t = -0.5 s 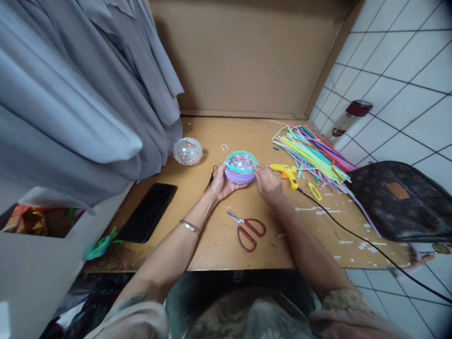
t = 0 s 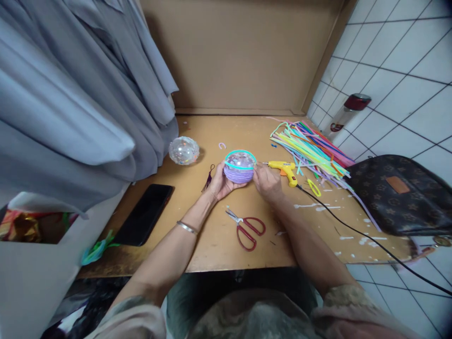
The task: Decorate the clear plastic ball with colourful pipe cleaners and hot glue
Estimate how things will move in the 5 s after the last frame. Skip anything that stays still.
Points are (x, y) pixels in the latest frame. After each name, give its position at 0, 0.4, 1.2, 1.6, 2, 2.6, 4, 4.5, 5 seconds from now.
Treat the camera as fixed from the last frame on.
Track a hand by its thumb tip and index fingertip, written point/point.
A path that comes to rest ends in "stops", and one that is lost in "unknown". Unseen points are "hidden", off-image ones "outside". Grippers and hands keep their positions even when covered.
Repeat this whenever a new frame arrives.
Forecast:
left hand: (226, 159)/(241, 162) (226, 159)/(240, 159) (228, 164)/(229, 149) (228, 163)/(228, 149) (229, 165)/(230, 152) (231, 166)/(233, 153) (221, 159)/(237, 158) stops
right hand: (253, 172)/(250, 169) (257, 168)/(252, 163) (248, 170)/(255, 152) (250, 169)/(253, 152) (252, 168)/(254, 152) (250, 171)/(257, 152) (248, 172)/(244, 173) (253, 171)/(249, 176) (254, 170)/(252, 176)

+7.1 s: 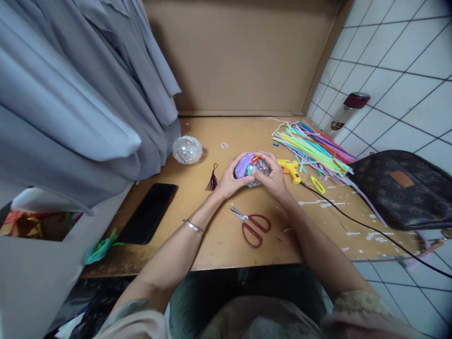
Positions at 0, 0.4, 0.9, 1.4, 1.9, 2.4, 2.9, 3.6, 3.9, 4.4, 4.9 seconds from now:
clear plastic ball decorated with pipe cleaners: (252, 169) (253, 169) (243, 162) (236, 158) (246, 158) (249, 160) (250, 160) (254, 159) (247, 163) stops
left hand: (255, 179)/(248, 154) (254, 177)/(249, 155) (228, 154)/(241, 154) (221, 154)/(235, 150) (234, 165)/(239, 151) (238, 170)/(238, 149) (244, 171)/(245, 152) (254, 180)/(242, 150) (248, 175)/(237, 151) (255, 178)/(239, 151) unknown
right hand: (251, 170)/(252, 156) (252, 169)/(251, 157) (270, 156)/(263, 149) (260, 162)/(253, 156) (264, 159)/(259, 153) (268, 158)/(261, 158) (269, 156)/(263, 152) (247, 169)/(264, 144) (240, 179)/(257, 146) stops

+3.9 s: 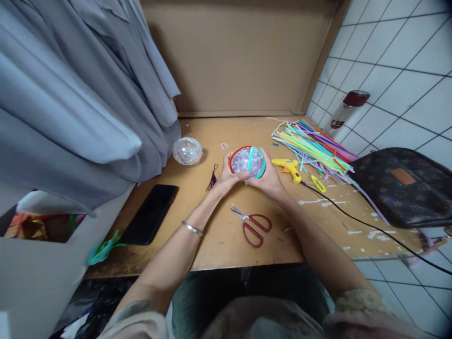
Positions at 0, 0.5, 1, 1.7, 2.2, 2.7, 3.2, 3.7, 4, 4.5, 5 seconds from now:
clear plastic ball decorated with pipe cleaners: (247, 163) (246, 164) (245, 161) (235, 158) (233, 158) (230, 157) (231, 157) (230, 157) (230, 157) (231, 157) (245, 167)
yellow hot glue gun: (290, 167) (290, 167) (290, 167) (285, 164) (285, 155) (262, 154) (254, 157) (253, 158) (253, 158) (274, 147) (288, 162)
right hand: (240, 179)/(257, 146) (239, 181)/(257, 145) (239, 178)/(259, 144) (276, 166)/(288, 163) (283, 163)/(290, 162) (263, 163)/(268, 158) (257, 165)/(261, 162) (257, 165)/(260, 164) (257, 166)/(261, 164) (270, 159)/(277, 156) (283, 165)/(292, 163)

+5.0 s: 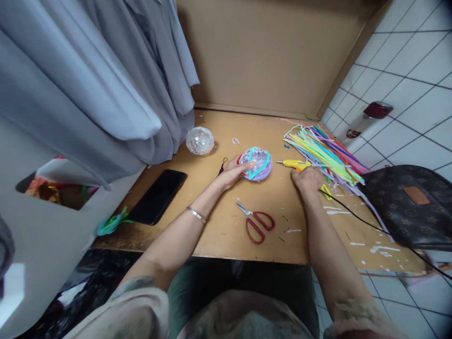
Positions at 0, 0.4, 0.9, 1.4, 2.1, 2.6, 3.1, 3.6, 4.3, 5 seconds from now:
clear plastic ball decorated with pipe cleaners: (256, 164) (258, 170) (260, 174) (265, 165) (260, 164) (260, 163) (260, 163) (260, 163) (264, 159) (254, 161)
left hand: (257, 165)/(256, 158) (260, 172)/(260, 161) (261, 173)/(262, 162) (260, 165)/(260, 157) (266, 170)/(254, 153) (266, 169)/(253, 153) (262, 164)/(251, 151) (260, 163)/(251, 150) (257, 163)/(255, 147) (238, 153)/(253, 156)
right hand: (292, 168)/(301, 167) (263, 174)/(270, 143) (255, 186)/(253, 166) (264, 170)/(268, 154) (268, 163)/(271, 150) (267, 162)/(271, 149) (261, 166)/(270, 149) (261, 166)/(271, 150) (259, 167)/(280, 146) (279, 164)/(284, 149)

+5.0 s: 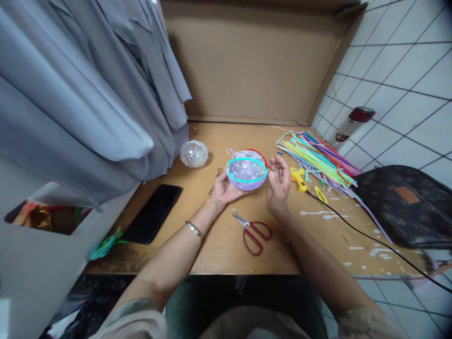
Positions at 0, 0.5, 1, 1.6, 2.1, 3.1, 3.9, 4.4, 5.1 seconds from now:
clear plastic ball decorated with pipe cleaners: (247, 170) (248, 169) (254, 171) (256, 174) (255, 171) (248, 164) (250, 165) (256, 167) (255, 166)
left hand: (230, 165)/(246, 165) (233, 168)/(245, 162) (241, 173)/(250, 160) (246, 179)/(251, 161) (241, 174)/(251, 165) (231, 162)/(242, 158) (236, 162)/(244, 157) (244, 167)/(245, 164) (243, 166)/(245, 165)
right hand: (271, 173)/(275, 158) (264, 175)/(264, 161) (252, 181)/(267, 156) (253, 180)/(265, 160) (254, 181)/(270, 156) (251, 184)/(247, 177) (250, 183)/(242, 178) stops

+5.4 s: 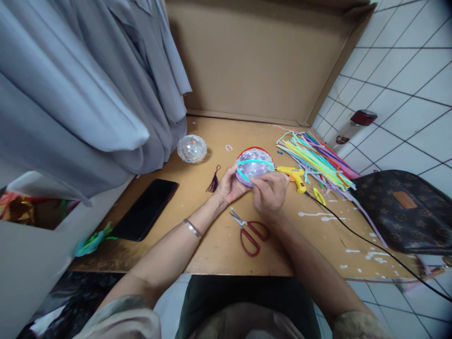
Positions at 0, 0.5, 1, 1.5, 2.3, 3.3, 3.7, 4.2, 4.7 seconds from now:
left hand: (240, 164)/(245, 163) (240, 165)/(246, 159) (250, 176)/(251, 157) (252, 179)/(251, 158) (257, 185)/(252, 161) (257, 188)/(255, 162) stops
right hand: (257, 182)/(247, 181) (284, 164)/(274, 156) (263, 176)/(263, 151) (263, 181)/(264, 152) (254, 182)/(259, 158) stops

